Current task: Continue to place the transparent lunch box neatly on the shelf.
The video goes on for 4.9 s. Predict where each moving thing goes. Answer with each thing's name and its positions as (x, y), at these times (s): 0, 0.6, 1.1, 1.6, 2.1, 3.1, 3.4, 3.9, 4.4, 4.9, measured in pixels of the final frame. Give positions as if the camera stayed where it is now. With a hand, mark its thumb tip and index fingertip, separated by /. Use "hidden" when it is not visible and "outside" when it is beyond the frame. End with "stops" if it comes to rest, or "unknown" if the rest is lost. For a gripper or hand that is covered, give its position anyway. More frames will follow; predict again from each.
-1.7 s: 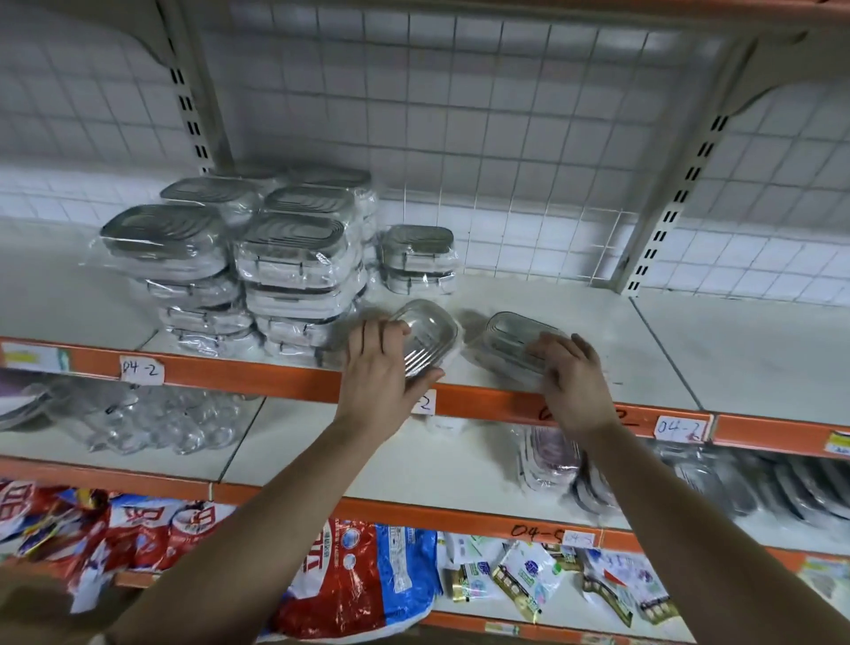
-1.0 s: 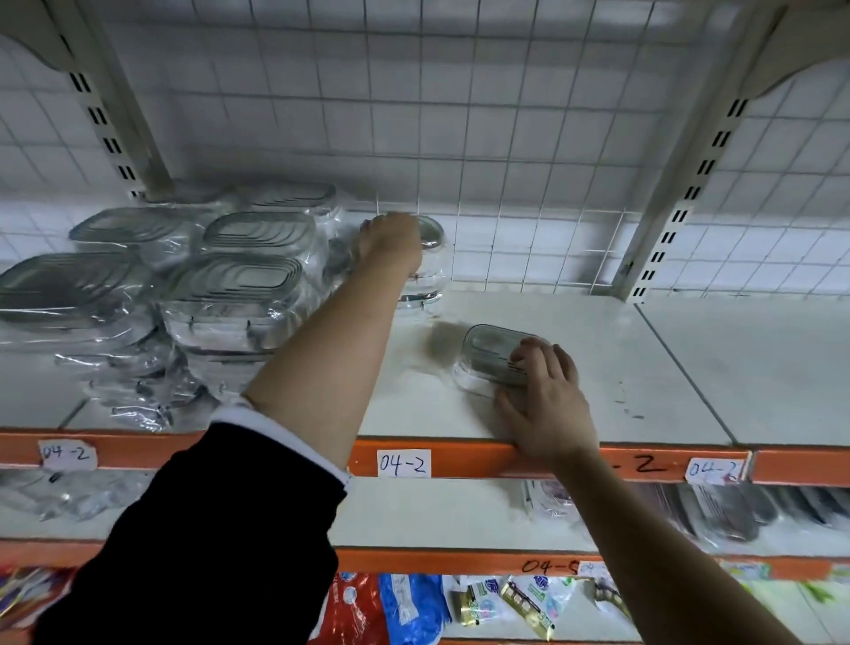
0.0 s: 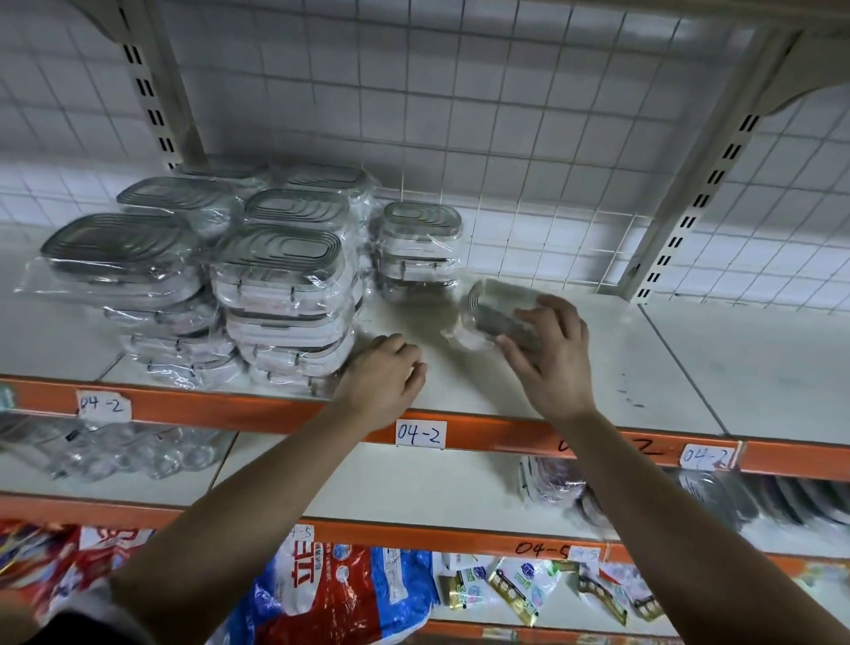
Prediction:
clear lunch box with grey lid: (505, 317) (410, 203) (421, 205) stops
clear lunch box with grey lid: hidden hidden hidden hidden (399, 451) (387, 416) (386, 439) (393, 505) (415, 544) (422, 396)
clear lunch box with grey lid: hidden hidden hidden hidden (452, 446) (443, 408) (444, 429) (471, 514) (555, 564) (561, 413)
left hand: (422, 361)/(414, 361) (408, 371)/(403, 371) (415, 373)/(401, 388) (419, 455)/(412, 455) (407, 550)/(403, 545) (398, 445)/(385, 422) (398, 460)/(384, 441) (400, 545)/(382, 527) (414, 621)/(385, 599) (402, 432)/(412, 387)
right hand: (502, 338)/(518, 322) (413, 207)/(425, 189) (468, 271)/(473, 246) (519, 431)/(515, 411) (485, 547)/(482, 525) (430, 430)/(451, 412) (442, 443)/(458, 433) (469, 547)/(484, 530) (574, 616)/(577, 570) (595, 434)/(573, 407)

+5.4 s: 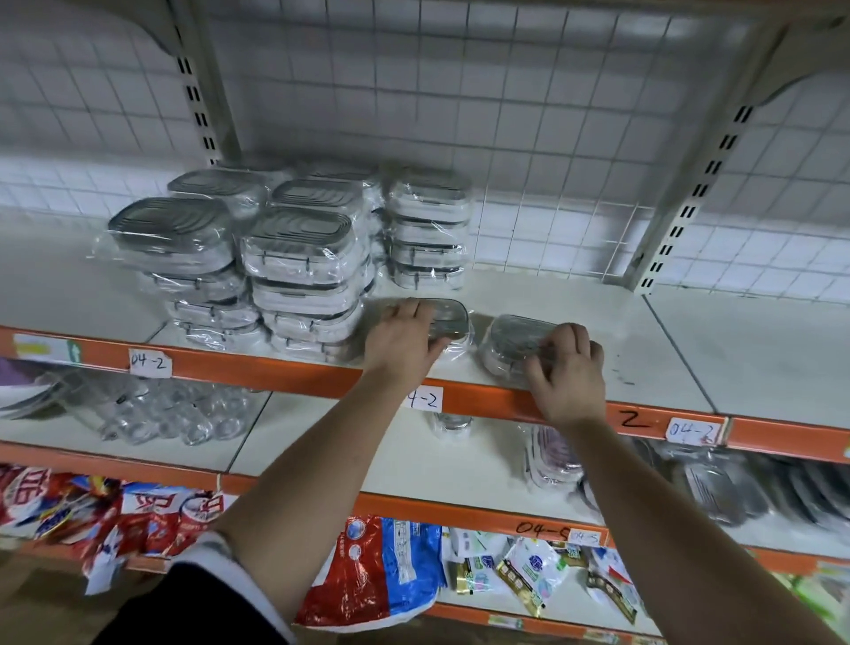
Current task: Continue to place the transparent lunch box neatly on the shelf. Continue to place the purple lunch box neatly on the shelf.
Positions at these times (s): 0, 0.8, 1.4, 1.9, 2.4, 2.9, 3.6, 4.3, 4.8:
clear lunch box with grey lid: (436, 327) (424, 294) (414, 308) stops
clear lunch box with grey lid: (519, 350) (517, 344) (496, 312) (409, 273) (418, 285) stops
clear lunch box with grey lid: (453, 424) (453, 424) (453, 424) (453, 424) (453, 424) (453, 424) (455, 406) (454, 447) (464, 496)
purple-lidded lunch box: (555, 450) (555, 450) (555, 450) (555, 450) (555, 450) (555, 450) (559, 438) (558, 454) (570, 484)
left hand: (446, 333)/(426, 308) (414, 307)/(413, 282) (413, 343)/(400, 355) (410, 346)/(399, 352) (417, 345)/(411, 348) (415, 477)/(413, 477) (476, 438)/(467, 407) (463, 468)/(451, 457) (470, 528)/(452, 509)
right hand: (531, 357)/(543, 354) (518, 356)/(526, 335) (497, 331)/(513, 308) (420, 280)/(430, 265) (500, 358)/(502, 335) (512, 483)/(509, 469) (539, 462)/(547, 442) (542, 470)/(560, 468) (552, 514)/(573, 509)

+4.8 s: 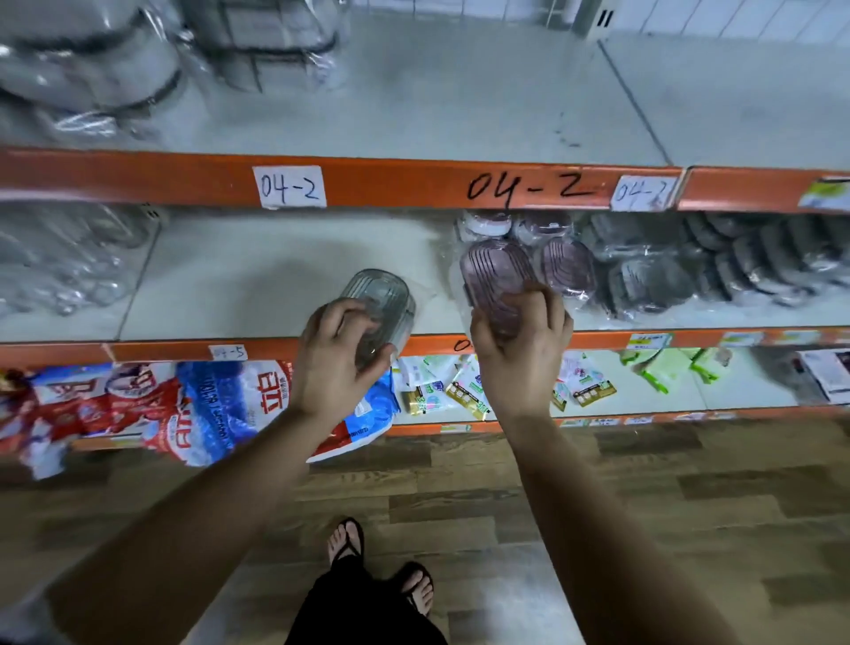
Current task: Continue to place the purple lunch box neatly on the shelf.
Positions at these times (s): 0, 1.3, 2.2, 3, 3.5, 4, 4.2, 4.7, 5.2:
clear lunch box with grey lid: (377, 313) (300, 127) outside outside stops
purple-lidded lunch box: (499, 283) (465, 114) (465, 107) (454, 100) (420, 37) (415, 8) outside (425, 10) (425, 10)
left hand: (389, 346)/(369, 331) (316, 147)/(293, 80) outside (355, 87)/(350, 100) (354, 117)/(347, 128) (350, 119)/(342, 129) (356, 120)/(346, 135) (393, 122)/(385, 138) (550, 280)/(532, 288)
right hand: (478, 315)/(502, 307) (522, 140)/(480, 106) (465, 86)/(483, 102) (460, 98)/(469, 87) (434, 39)/(429, 25) (414, 26)/(424, 1) (426, 35)/(438, 7) (556, 134)/(558, 126) (652, 275)/(650, 270)

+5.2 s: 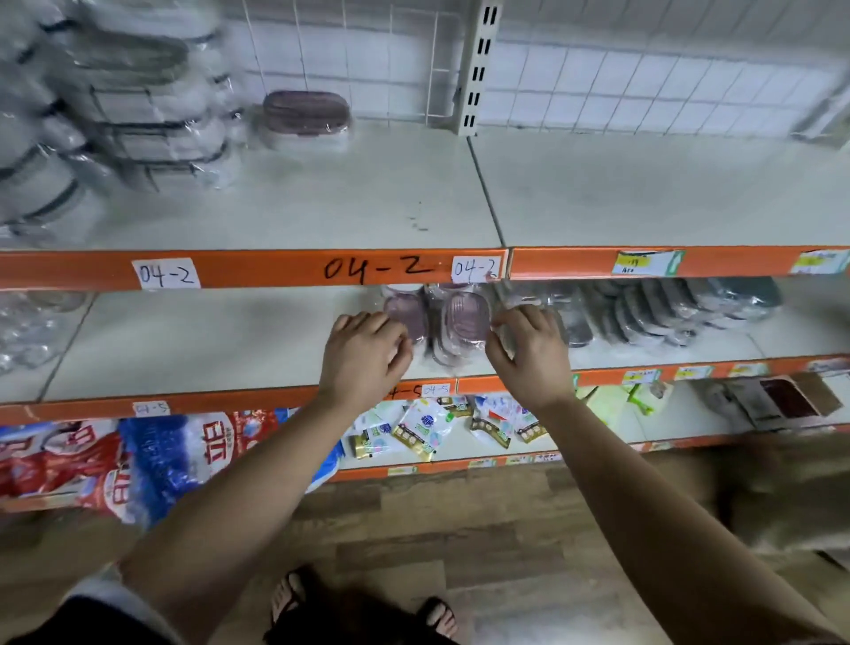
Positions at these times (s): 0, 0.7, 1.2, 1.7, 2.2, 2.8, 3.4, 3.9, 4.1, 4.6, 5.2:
purple-lidded lunch box: (406, 317) (405, 318) (404, 328) (404, 378) (359, 298) (319, 208) (322, 194) (313, 82) (315, 89) (302, 104) (302, 104)
purple-lidded lunch box: (465, 321) (466, 319) (466, 329) (478, 370) (483, 280) (456, 212) (443, 210) (442, 210) (440, 211) (431, 198) (348, 106)
left hand: (405, 341)/(396, 347) (416, 335)/(408, 313) (417, 351)/(401, 342) (420, 412)/(398, 395) (375, 344)/(346, 304) (288, 222)/(312, 194) (336, 205)/(298, 146) (332, 86)/(306, 60) (317, 100)/(312, 69) (306, 165)/(300, 142) (279, 192)/(275, 199)
right hand: (495, 334)/(498, 329) (451, 342)/(469, 318) (455, 346)/(469, 341) (473, 403)/(485, 391) (481, 326)/(498, 300) (501, 225)/(471, 205) (453, 183)/(458, 197) (455, 183)/(459, 193) (452, 183)/(456, 193) (421, 205)/(433, 191) (340, 117)/(363, 101)

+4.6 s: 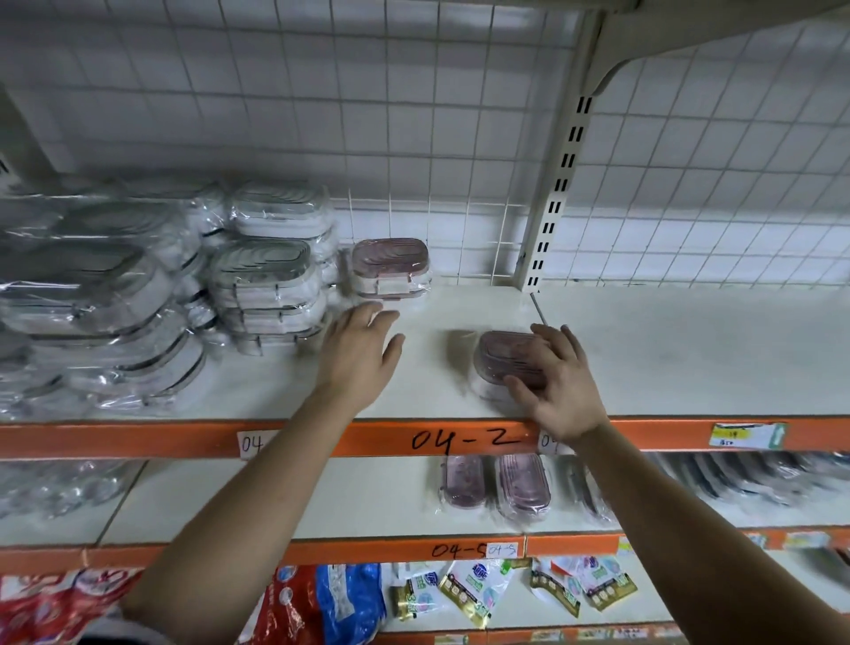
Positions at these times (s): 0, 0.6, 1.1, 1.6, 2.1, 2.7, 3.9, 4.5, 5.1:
purple-lidded lunch box: (511, 364) (436, 289) (380, 239) (393, 250) stops
purple-lidded lunch box: (462, 481) (462, 481) (462, 481) (462, 481) (462, 481) (462, 481) (477, 533) (476, 497) (409, 366)
purple-lidded lunch box: (522, 485) (522, 485) (522, 485) (522, 485) (522, 485) (522, 485) (556, 530) (607, 486) (525, 372)
left hand: (397, 337)/(392, 315) (373, 363)/(369, 369) (370, 362)/(365, 372) (394, 368)/(387, 369) (515, 501)/(503, 503) (492, 532)/(485, 497) (479, 576)/(463, 562) (475, 575)/(458, 541) (394, 392)/(400, 364)
right hand: (508, 379)/(513, 359) (436, 303)/(452, 286) (381, 239)/(390, 229) (474, 288)/(473, 272) (575, 464)/(570, 456) (528, 520)/(530, 486) (544, 566)/(562, 545) (600, 543)/(616, 509) (559, 397)/(535, 373)

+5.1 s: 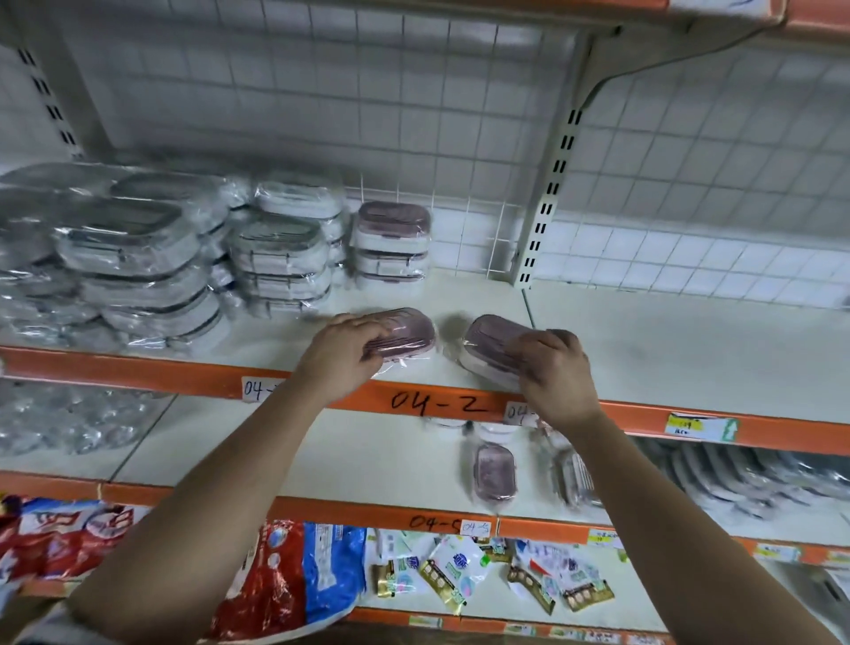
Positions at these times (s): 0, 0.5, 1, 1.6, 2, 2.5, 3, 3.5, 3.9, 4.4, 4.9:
purple-lidded lunch box: (397, 336) (400, 328) (404, 194) (394, 201) (392, 201) (392, 201) (392, 201) (392, 201) (392, 201) hidden hidden
purple-lidded lunch box: (499, 350) (489, 338) (491, 337) (491, 336) (473, 336) (382, 310) (374, 293) (379, 300) (379, 300) (379, 300) hidden
left hand: (379, 355)/(389, 333) (410, 348)/(387, 314) (411, 212)/(397, 171) (402, 244)/(400, 229) (349, 335)/(339, 346) (336, 337)/(331, 344) (336, 340)/(332, 347) (369, 347)/(359, 349) (443, 452)/(437, 454) (441, 510)/(436, 507) (454, 433)/(450, 405)
right hand: (527, 374)/(508, 352) (495, 336)/(505, 340) (502, 332)/(503, 334) (497, 328)/(497, 334) (480, 337)/(482, 334) (390, 328)/(392, 310) (378, 309)/(382, 293) (453, 342)/(450, 323) (513, 424)/(506, 411) (494, 499)/(494, 485) (475, 491)/(486, 473)

